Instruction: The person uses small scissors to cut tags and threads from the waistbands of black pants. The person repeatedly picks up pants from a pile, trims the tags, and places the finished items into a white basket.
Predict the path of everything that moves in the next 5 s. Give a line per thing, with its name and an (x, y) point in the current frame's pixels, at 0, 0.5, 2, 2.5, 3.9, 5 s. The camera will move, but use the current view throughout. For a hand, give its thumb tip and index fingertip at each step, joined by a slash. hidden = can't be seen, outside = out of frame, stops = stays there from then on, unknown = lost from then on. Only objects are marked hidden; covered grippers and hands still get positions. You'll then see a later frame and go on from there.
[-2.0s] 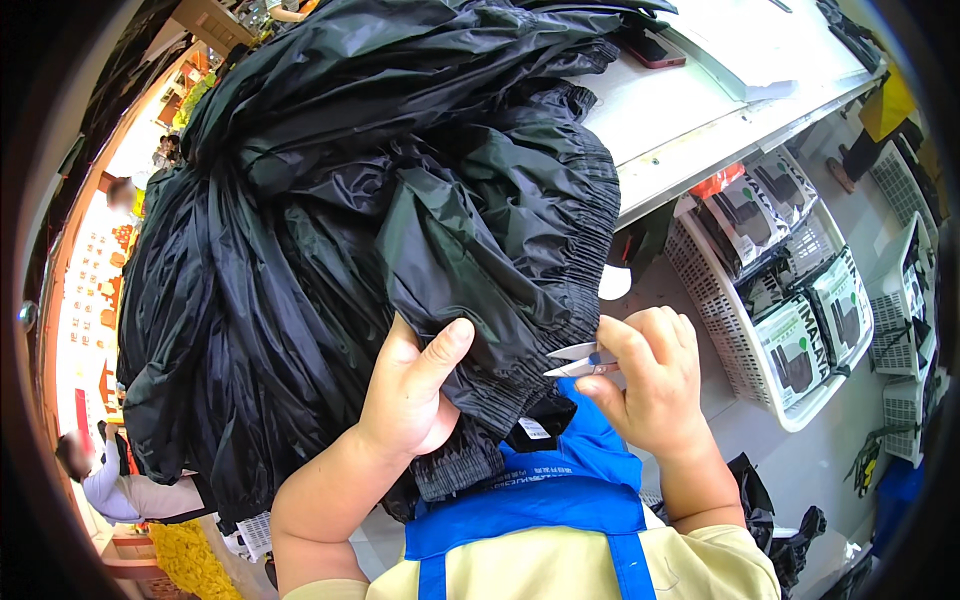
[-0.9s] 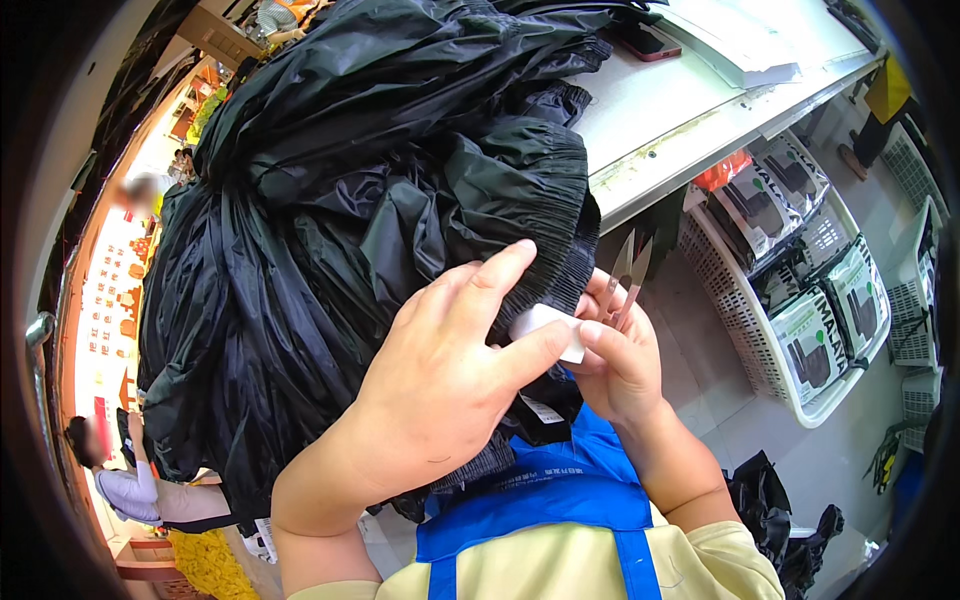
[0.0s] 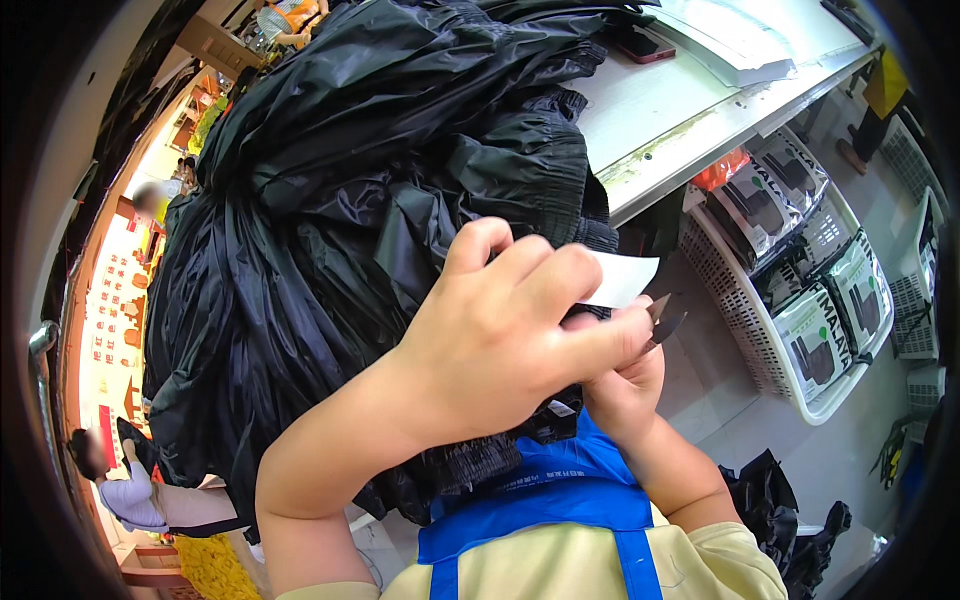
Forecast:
small thread scissors: (657, 325) (651, 353) (622, 331) (615, 330) (639, 376) (590, 360)
left hand: (579, 337)/(617, 323) (556, 320)/(613, 289) (551, 341)/(570, 305) (548, 349)/(570, 313) (536, 348)/(541, 305) (534, 322)/(503, 322)
right hand: (565, 352)/(604, 320) (617, 351)/(639, 315) (605, 353)/(631, 312) (603, 346)/(626, 312) (609, 344)/(635, 342) (558, 389)/(587, 344)

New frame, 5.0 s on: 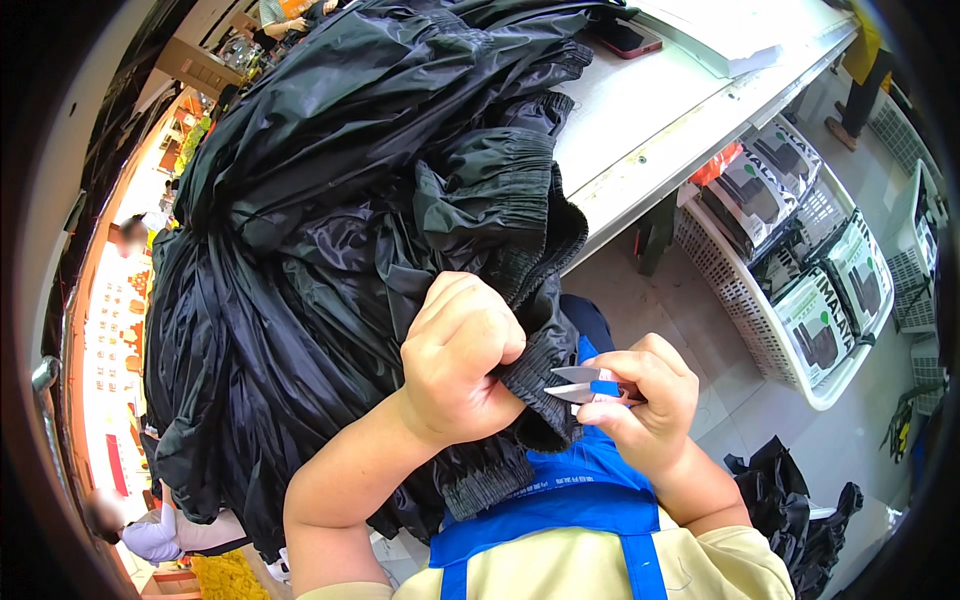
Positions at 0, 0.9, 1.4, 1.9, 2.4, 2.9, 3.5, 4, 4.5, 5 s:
small thread scissors: (594, 385) (659, 348) (655, 303) (611, 413) (683, 344) (708, 285) (603, 204) (532, 420) (599, 284) (668, 236)
black elastic-waist pants: (480, 240) (494, 222) (486, 242) (480, 237) (480, 249) (441, 297) (409, 343) (422, 426) stops
black elastic-waist pants: hidden hidden hidden hidden hidden (515, 140) (511, 179) (460, 229) (451, 228) (458, 238)
left hand: (535, 351)/(502, 358) (528, 341)/(567, 314) (537, 365)/(548, 330) (557, 344)/(550, 300) (553, 336)/(553, 321) (467, 456)/(474, 450) (510, 456)/(536, 379) (479, 333)/(500, 287) (479, 308)/(493, 287) (499, 281)/(497, 265)
right hand: (563, 417)/(591, 369) (625, 353)/(609, 341) (620, 337)/(601, 339) (583, 376)/(582, 357) (679, 395)/(678, 311) (658, 277)/(644, 262) (566, 211)/(548, 188) (519, 394)/(499, 361) (540, 291)/(545, 276) (610, 266)/(606, 275)

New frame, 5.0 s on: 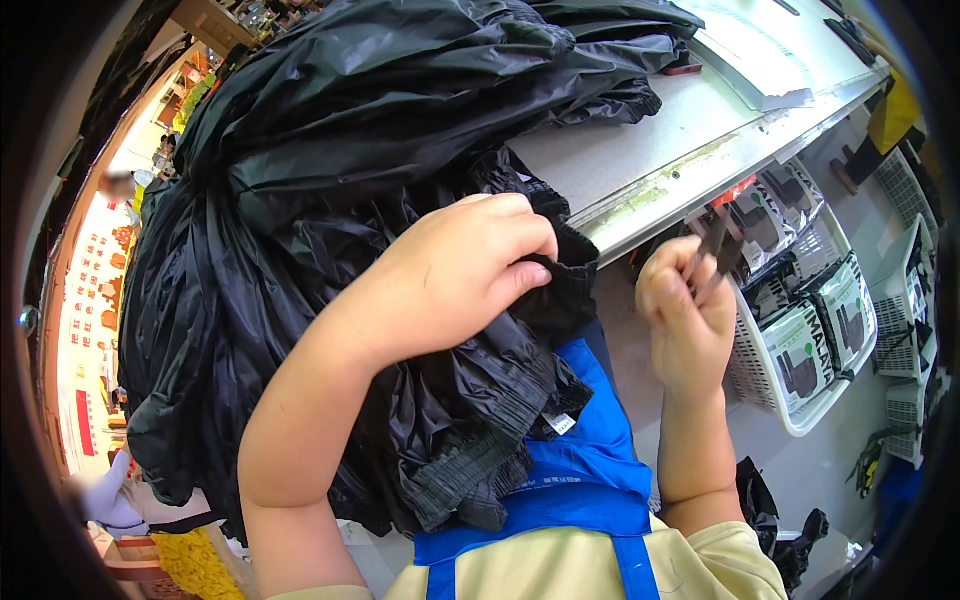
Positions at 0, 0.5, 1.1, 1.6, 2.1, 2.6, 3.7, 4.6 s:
small thread scissors: (714, 255) (618, 293) (611, 291) (600, 283) (602, 292) (600, 289) (574, 324) (513, 251)
black elastic-waist pants: (518, 225) (519, 250) (518, 263) (517, 261) (514, 259) (515, 261) (483, 253) (454, 297)
left hand: (537, 276)/(537, 259) (543, 253)/(537, 261) (501, 269)/(542, 263) (496, 273)/(548, 266) (542, 277)/(555, 262) (513, 269)/(543, 247) (498, 283)/(470, 257) (454, 295)/(478, 256)
right hand: (658, 276)/(648, 284) (599, 315)/(629, 286) (591, 313)/(622, 279) (589, 305)/(617, 277) (588, 312)/(624, 285) (585, 311)/(621, 282) (540, 331)/(520, 329) (505, 275)/(526, 242)

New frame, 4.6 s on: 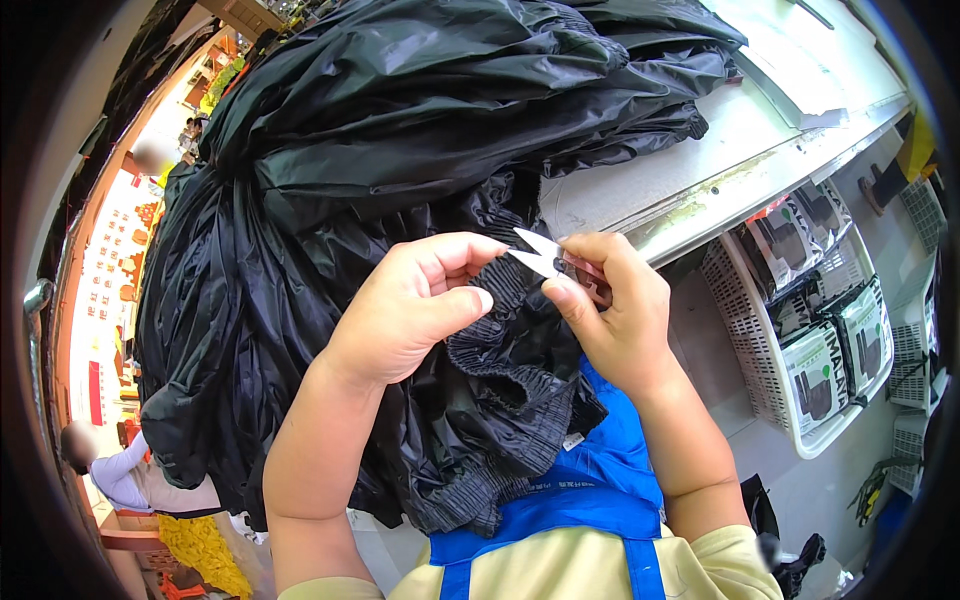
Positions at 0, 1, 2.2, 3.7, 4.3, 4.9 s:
small thread scissors: (552, 259) (620, 391) (685, 310) (666, 321) (691, 336) (650, 317)
black elastic-waist pants: (495, 307) (520, 306) (526, 315) (567, 318) stops
left hand: (491, 302)/(517, 262) (490, 279)/(499, 214) (447, 345)/(467, 261) (561, 342)/(598, 311) (596, 335)/(601, 314) (592, 305)/(608, 298)
right hand: (543, 283)/(566, 251) (600, 375)/(600, 366) (622, 359)/(618, 317) (659, 347)/(683, 298) (665, 364)/(693, 312) (646, 344)/(665, 301)

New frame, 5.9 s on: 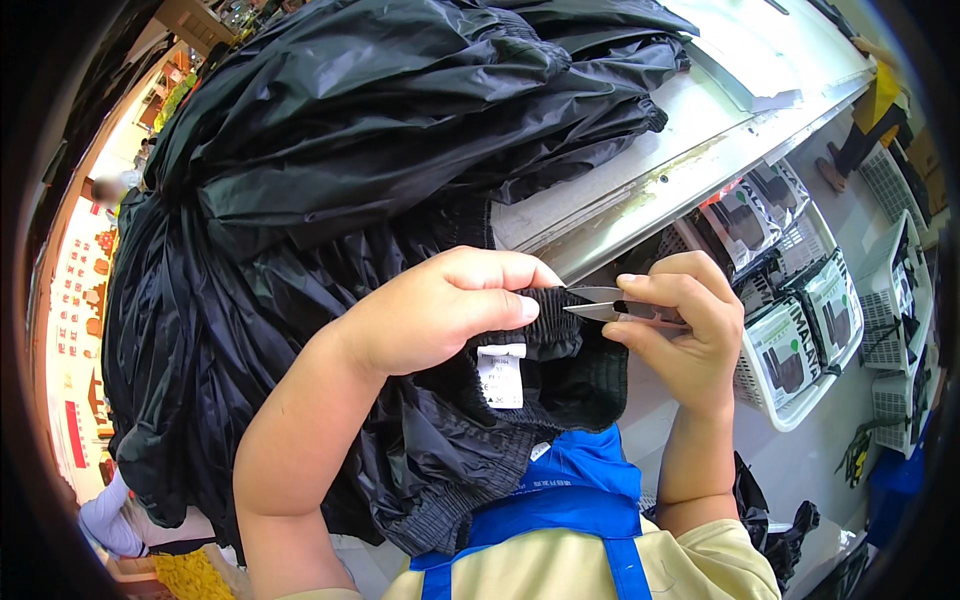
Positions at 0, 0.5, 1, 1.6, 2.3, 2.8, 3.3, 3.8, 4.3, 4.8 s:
small thread scissors: (615, 306) (607, 310) (635, 305) (636, 418) (683, 355) (592, 15) (486, 528) (548, 407) (445, 556) (481, 586)
black elastic-waist pants: (518, 327) (519, 332) (519, 334) (518, 332) (459, 317) (440, 312) outside stops
black elastic-waist pants: (382, 112) (382, 112) (382, 112) (382, 112) (382, 112) (393, 95) (343, 209) (269, 265) (263, 300) (254, 320)
left hand: (532, 320)/(562, 313) (534, 325)/(564, 320) (534, 327)/(567, 324) (510, 349)/(529, 340) (500, 388)/(484, 383) (558, 442)/(523, 421) (459, 462)/(375, 340) (184, 420)/(157, 405) (268, 545)/(151, 424) (255, 552)/(183, 450)
right hand: (610, 329)/(632, 285) (603, 329)/(621, 286) (615, 337)/(636, 285) (593, 378)/(616, 371) (623, 317)/(596, 279) (563, 20)/(529, 38) (466, 499)/(427, 481) (454, 374)/(456, 226) (414, 510)/(356, 493) (436, 521)/(399, 517)

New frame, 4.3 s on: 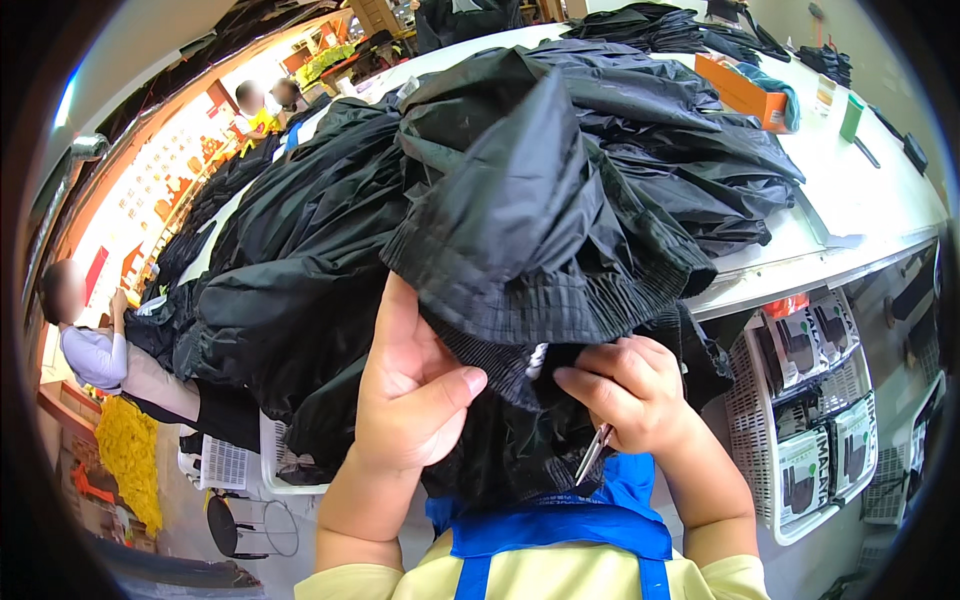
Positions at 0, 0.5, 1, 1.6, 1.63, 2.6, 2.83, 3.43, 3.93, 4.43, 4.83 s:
small thread scissors: (595, 447) (607, 486) (610, 344) (585, 410) (587, 411) (595, 416) (583, 416) (740, 397) (695, 330) (589, 364) (574, 355)
black elastic-waist pants: (533, 225) (513, 235) (517, 247) (519, 249) (518, 249) (526, 249) (525, 247) (486, 259) (309, 253) (335, 263) (270, 220)
left hand: (484, 374)/(436, 232) (439, 388)/(411, 280) (481, 410)/(455, 305) (478, 410)/(474, 306) (478, 410)/(475, 306) (493, 412)/(488, 309) (484, 411)/(486, 312) (428, 421)/(387, 305) (220, 371)/(187, 340) (333, 336)/(264, 309) (169, 239)/(172, 223)
right hand: (582, 405)/(560, 368) (590, 423)/(582, 398) (565, 359)/(587, 261) (585, 441)/(605, 389) (586, 440)/(606, 389) (582, 449)/(607, 396) (581, 446)/(598, 397) (687, 429)/(712, 340) (663, 333)/(626, 323) (543, 373)/(526, 361) (536, 370)/(525, 358)

